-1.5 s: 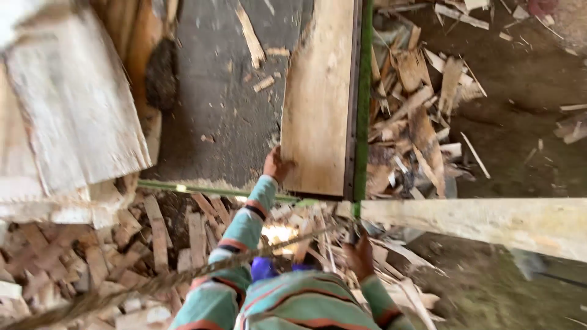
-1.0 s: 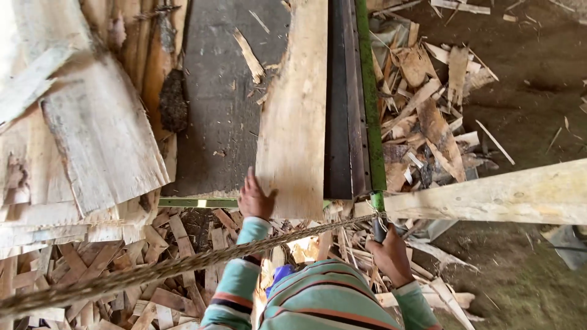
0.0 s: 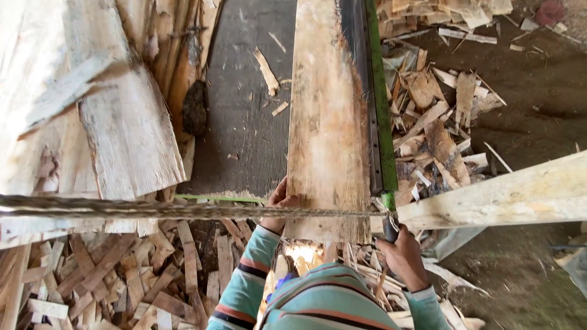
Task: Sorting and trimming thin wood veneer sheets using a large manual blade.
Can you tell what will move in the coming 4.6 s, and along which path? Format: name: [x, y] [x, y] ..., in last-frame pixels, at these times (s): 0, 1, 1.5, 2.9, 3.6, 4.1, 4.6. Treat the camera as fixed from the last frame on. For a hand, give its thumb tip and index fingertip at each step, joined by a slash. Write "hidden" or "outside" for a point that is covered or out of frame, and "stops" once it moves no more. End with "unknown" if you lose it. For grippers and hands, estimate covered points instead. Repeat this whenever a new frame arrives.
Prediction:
green lever blade with black handle: [381, 115] [381, 121] [381, 116] [388, 121] [371, 127] [377, 106] [373, 111]
long tan veneer sheet: [327, 115] [338, 109] [338, 107] [338, 113] [335, 110] [317, 102] [259, 134]
left hand: [291, 194]/[293, 176] [326, 156]/[312, 139] [327, 156]/[313, 139] [325, 152]/[310, 138] [319, 154]/[311, 141] [294, 179]/[290, 158] [227, 217]/[223, 208]
right hand: [380, 241]/[395, 236] [381, 235]/[396, 221] [384, 231]/[400, 223] [395, 230]/[409, 220] [362, 239]/[376, 226] [376, 235]/[388, 232] [381, 230]/[392, 227]

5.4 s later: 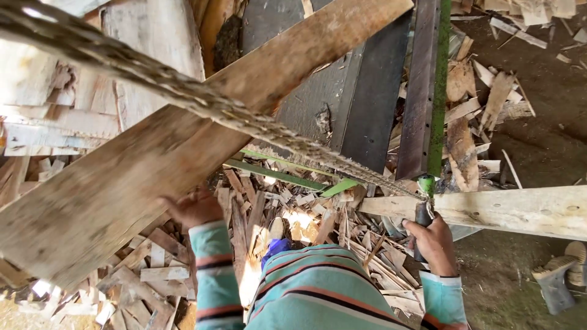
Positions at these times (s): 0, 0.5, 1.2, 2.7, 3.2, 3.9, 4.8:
green lever blade with black handle: [431, 105] [431, 111] [424, 122] [422, 129] [442, 123] [415, 99] [415, 99]
long tan veneer sheet: [188, 142] [178, 130] [207, 122] [213, 108] [216, 86] [223, 124] [191, 125]
left hand: [164, 195]/[186, 189] [111, 172]/[114, 160] [177, 123]/[185, 127] [180, 109]/[170, 116] [159, 117]/[152, 116] [156, 125]/[155, 129] [210, 149]/[202, 149]
right hand: [406, 223]/[416, 220] [412, 226]/[422, 223] [407, 221]/[421, 213] [401, 226]/[422, 222] [419, 226]/[442, 230] [364, 229]/[366, 220] [358, 228]/[360, 224]

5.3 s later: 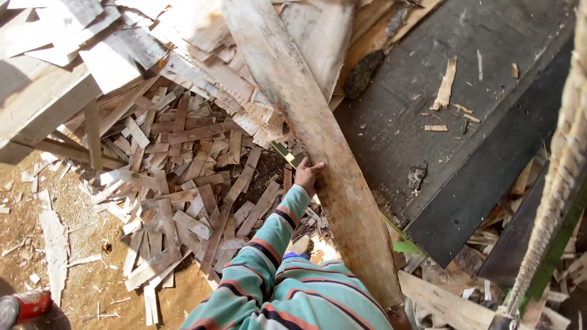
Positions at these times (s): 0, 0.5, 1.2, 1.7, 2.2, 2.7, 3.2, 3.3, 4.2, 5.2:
long tan veneer sheet: [307, 128] [263, 81] hidden hidden hidden hidden hidden hidden hidden hidden
pale veneer sheet with dark bark edge: [316, 41] [316, 41] [316, 41] [305, 39] [327, 109] [348, 141] [342, 163] [333, 116] [359, 141] [386, 154]
small whitish veneer scrap: outside outside outside outside outside [296, 81] [349, 99] [425, 88] hidden hidden
left hand: [323, 163]/[308, 156] [260, 101]/[253, 100] [254, 124]/[259, 125] [277, 113]/[280, 116] [303, 224]/[314, 226] [303, 121]/[300, 124] [339, 122]/[338, 119] [377, 137]/[377, 131] [328, 186]/[327, 183] [345, 187]/[359, 191]

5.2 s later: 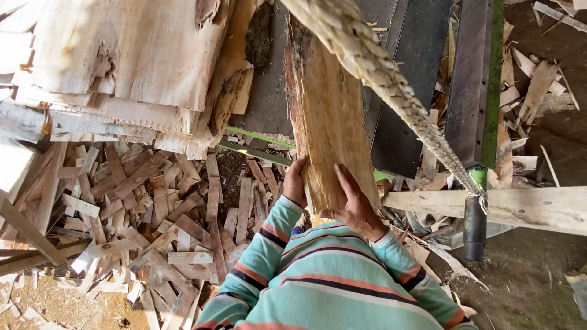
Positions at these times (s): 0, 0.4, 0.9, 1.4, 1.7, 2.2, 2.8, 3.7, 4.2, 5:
green lever blade with black handle: [482, 96] [482, 96] [482, 96] [482, 96] [482, 96] [482, 96] [482, 96] [482, 96] [482, 96] [535, 97]
pale veneer sheet with dark bark edge: [326, 105] [335, 110] [328, 110] [301, 101] [303, 101] [283, 116] [283, 99] [280, 110] [289, 89] [289, 89]
narrow pale veneer strip: hidden hidden [379, 121] [383, 109] [387, 111] [408, 143] [392, 107] [412, 22] [392, 92] [412, 109]
left hand: [302, 159]/[317, 155] [321, 162]/[323, 159] [307, 160]/[308, 158] [265, 167]/[265, 166] [263, 166]/[263, 166] [233, 183]/[234, 182] [239, 166]/[239, 167] [238, 196]/[236, 192] [334, 168]/[331, 161] [363, 223]/[363, 206]
right hand: [321, 211]/[339, 164] [345, 199]/[352, 168] [394, 180]/[392, 181] [415, 207]/[417, 204] [404, 211]/[405, 206] [431, 227]/[437, 218] [406, 200]/[409, 191] [421, 82]/[412, 94] [370, 196]/[368, 193] [454, 225]/[450, 223]

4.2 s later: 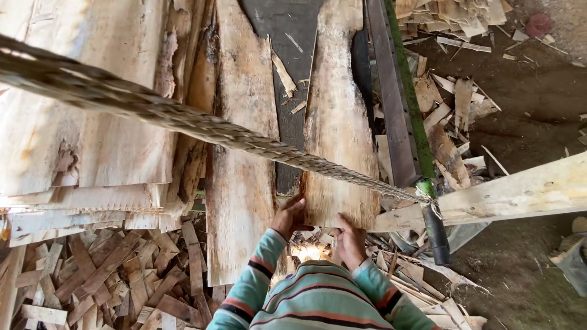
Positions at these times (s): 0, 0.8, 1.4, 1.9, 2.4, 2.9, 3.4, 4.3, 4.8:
green lever blade with black handle: [402, 105] [423, 109] [429, 102] [422, 98] [408, 115] [419, 105] [421, 111] [438, 107] [435, 105]
narrow pale veneer strip: [338, 119] [358, 130] [363, 117] [365, 108] [375, 107] [336, 106] [333, 89] [359, 118] [362, 112]
left hand: [303, 198]/[301, 191] [342, 244]/[339, 228] [354, 206]/[343, 194] [341, 184]/[347, 181] [369, 170]/[364, 160] [328, 193]/[337, 180] [319, 178]/[318, 162] [346, 197]/[338, 179] [350, 173]/[345, 161]
right hand: [343, 217]/[341, 214] [419, 227]/[417, 226] [432, 222]/[435, 214] [420, 218]/[430, 212] [390, 237]/[398, 228] [415, 222]/[426, 219] [412, 228]/[421, 223] [434, 217]/[437, 201] [435, 212]/[439, 194]

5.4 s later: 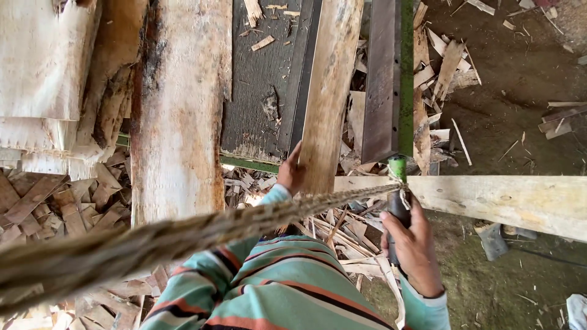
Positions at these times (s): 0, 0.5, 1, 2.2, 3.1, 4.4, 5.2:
green lever blade with black handle: [393, 92] [385, 84] [387, 81] [381, 71] [374, 72] [378, 99] [375, 77]
narrow pale veneer strip: [330, 92] [330, 94] [333, 99] [322, 100] [321, 85] [337, 89] [313, 88]
left hand: [302, 165]/[297, 140] [306, 182]/[301, 159] [308, 191]/[300, 172] [286, 223]/[285, 206] [293, 199]/[286, 182] [317, 141]/[313, 120] [282, 179]/[282, 170]
right hand: [383, 213]/[392, 192] [378, 209]/[386, 190] [378, 206]/[385, 190] [370, 210]/[385, 184] [365, 210]/[375, 188] [362, 209]/[379, 190] [358, 209]/[369, 203]

